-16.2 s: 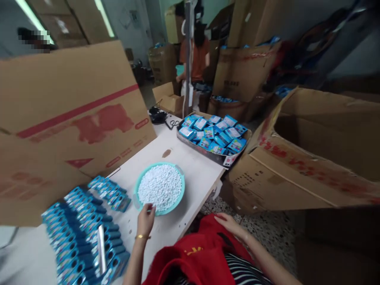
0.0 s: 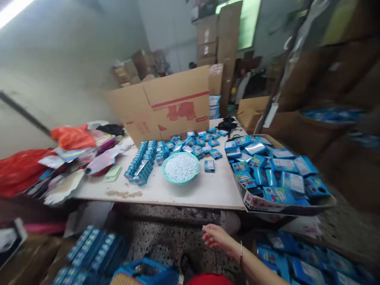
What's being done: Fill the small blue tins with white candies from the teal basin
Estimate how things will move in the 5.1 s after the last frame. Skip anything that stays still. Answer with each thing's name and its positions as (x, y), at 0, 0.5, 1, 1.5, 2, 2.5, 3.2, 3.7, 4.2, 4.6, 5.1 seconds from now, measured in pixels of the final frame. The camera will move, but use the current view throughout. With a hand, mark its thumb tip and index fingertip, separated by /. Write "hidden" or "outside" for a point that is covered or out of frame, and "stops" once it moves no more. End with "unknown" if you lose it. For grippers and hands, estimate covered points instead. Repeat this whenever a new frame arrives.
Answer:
narrow metal scoop: (141, 168) (141, 168) (141, 168) (145, 166) (146, 162) (169, 168) (167, 174) (174, 173) (174, 168) (177, 159) (180, 156)
small blue candy tin: (209, 165) (209, 165) (209, 165) (209, 165) (209, 164) (204, 166) (194, 168) (197, 165) (194, 159) (192, 158) (187, 158)
right hand: (200, 225)/(203, 232) (212, 195)/(213, 199) (210, 173)/(208, 171) (184, 158)/(186, 159) (210, 171)/(210, 161) unknown

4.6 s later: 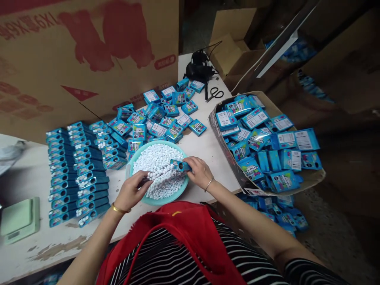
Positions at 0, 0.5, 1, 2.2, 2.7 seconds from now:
small blue candy tin: (180, 165) (173, 168) (169, 169) (179, 164) (170, 168)
right hand: (189, 170)/(182, 162) (182, 172)/(174, 165) (179, 173)/(171, 166) (187, 168)/(181, 161) (180, 172)/(172, 165)

